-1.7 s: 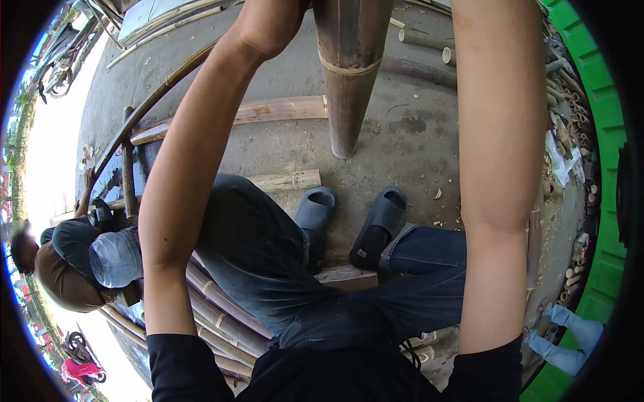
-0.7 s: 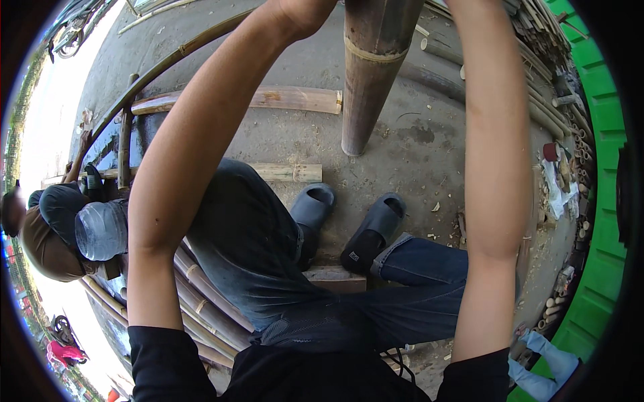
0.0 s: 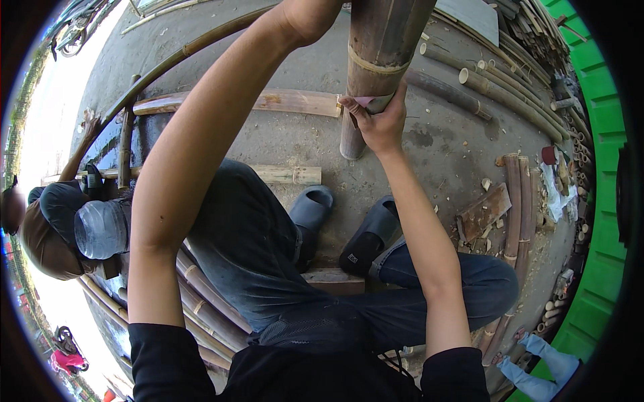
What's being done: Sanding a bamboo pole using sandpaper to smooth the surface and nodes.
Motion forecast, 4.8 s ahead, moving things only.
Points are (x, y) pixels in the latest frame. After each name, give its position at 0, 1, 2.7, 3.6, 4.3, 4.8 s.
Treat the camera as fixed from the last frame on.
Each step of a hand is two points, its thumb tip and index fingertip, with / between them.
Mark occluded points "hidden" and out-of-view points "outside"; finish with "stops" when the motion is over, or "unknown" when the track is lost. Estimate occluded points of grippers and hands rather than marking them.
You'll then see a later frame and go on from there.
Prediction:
thick brown bamboo pole: (378, 66) (382, 80) (403, 53) (398, 79) (416, 50) (379, 86)
sheet of sandpaper: (368, 103) (374, 112) (387, 95) hidden (442, 71) (426, 40)
right hand: (339, 103)/(388, 67) (344, 109)/(404, 84) (348, 87)/(426, 51) unknown

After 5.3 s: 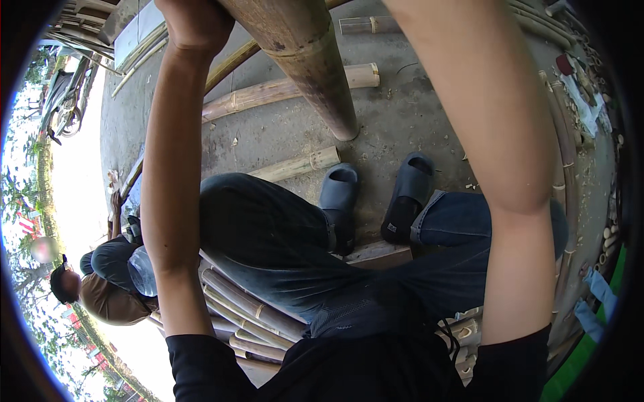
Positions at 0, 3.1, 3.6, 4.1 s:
thick brown bamboo pole: (300, 50) (306, 31) (316, 35) (351, 24)

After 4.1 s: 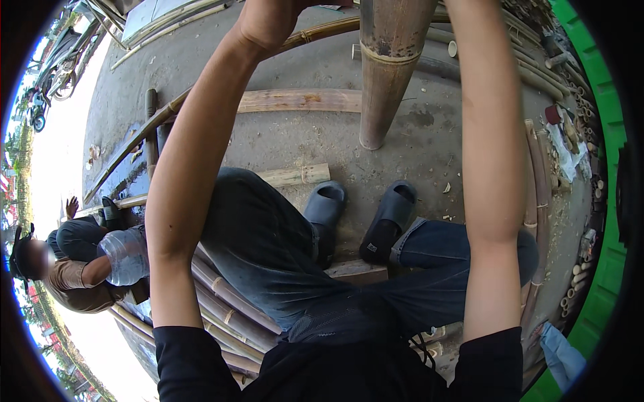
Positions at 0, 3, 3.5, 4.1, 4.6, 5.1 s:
thick brown bamboo pole: (389, 58) (402, 43) (405, 41) (413, 24) (423, 65) (407, 51)
sheet of sandpaper: hidden hidden outside (399, 49) (458, 23) outside
left hand: outside (405, 84)/(396, 26) (406, 88)/(392, 30) (405, 88)/(384, 23) (410, 122)/(400, 68) (408, 113)/(383, 63)

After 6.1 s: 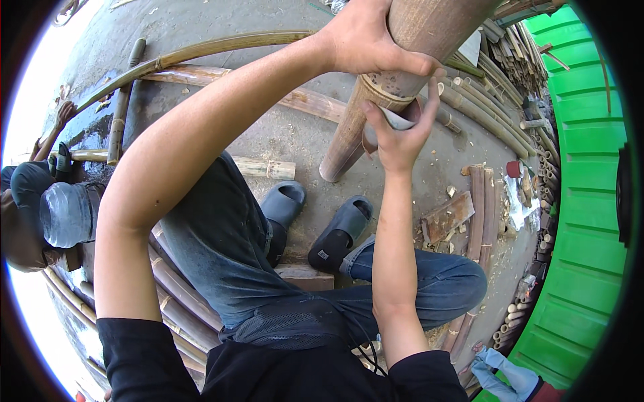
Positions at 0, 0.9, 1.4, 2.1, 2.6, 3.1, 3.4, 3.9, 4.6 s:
thick brown bamboo pole: (387, 88) (370, 70) (362, 89) (380, 79) (490, 112) (390, 96) (433, 48) (29, 280) (142, 311)
sheet of sandpaper: (394, 119) (349, 144) (348, 149) (335, 160) (338, 64) (331, 154) (351, 137) (363, 161) (358, 172)
left hand: (435, 65)/(422, 3) (416, 39)/outside unknown
right hand: (365, 105)/(438, 79) (331, 134)/(385, 95) (333, 138)/(374, 117) (324, 150)/(361, 133) (307, 58)/(380, 27) (339, 110)/(311, 110) (405, 85)/(385, 98) (396, 132)/(385, 134) (381, 144)/(375, 146)

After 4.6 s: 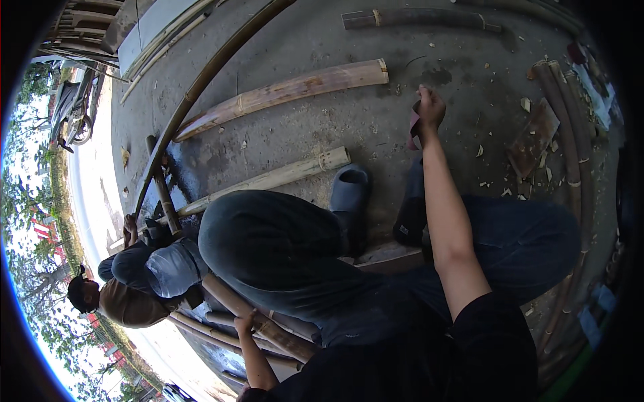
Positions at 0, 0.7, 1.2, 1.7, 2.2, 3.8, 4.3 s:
sheet of sandpaper: (415, 126) (399, 51) (454, 81) (519, 98) (430, 164) outside (314, 29)
shorter dark bamboo pole: (423, 18) (412, 22) (435, 44) (455, 15) (357, 210) (267, 11) (299, 48)
left hand: (255, 310)/(244, 318) (250, 295)/(250, 300) (253, 271)/(253, 273) (188, 215)/(188, 203) (311, 104)/(228, 23) outside unknown
right hand: (422, 85)/(418, 89) (397, 29)/(394, 13) (438, 56)/(422, 32) (455, 43)/(442, 1) (376, 145)/(352, 101) outside outside

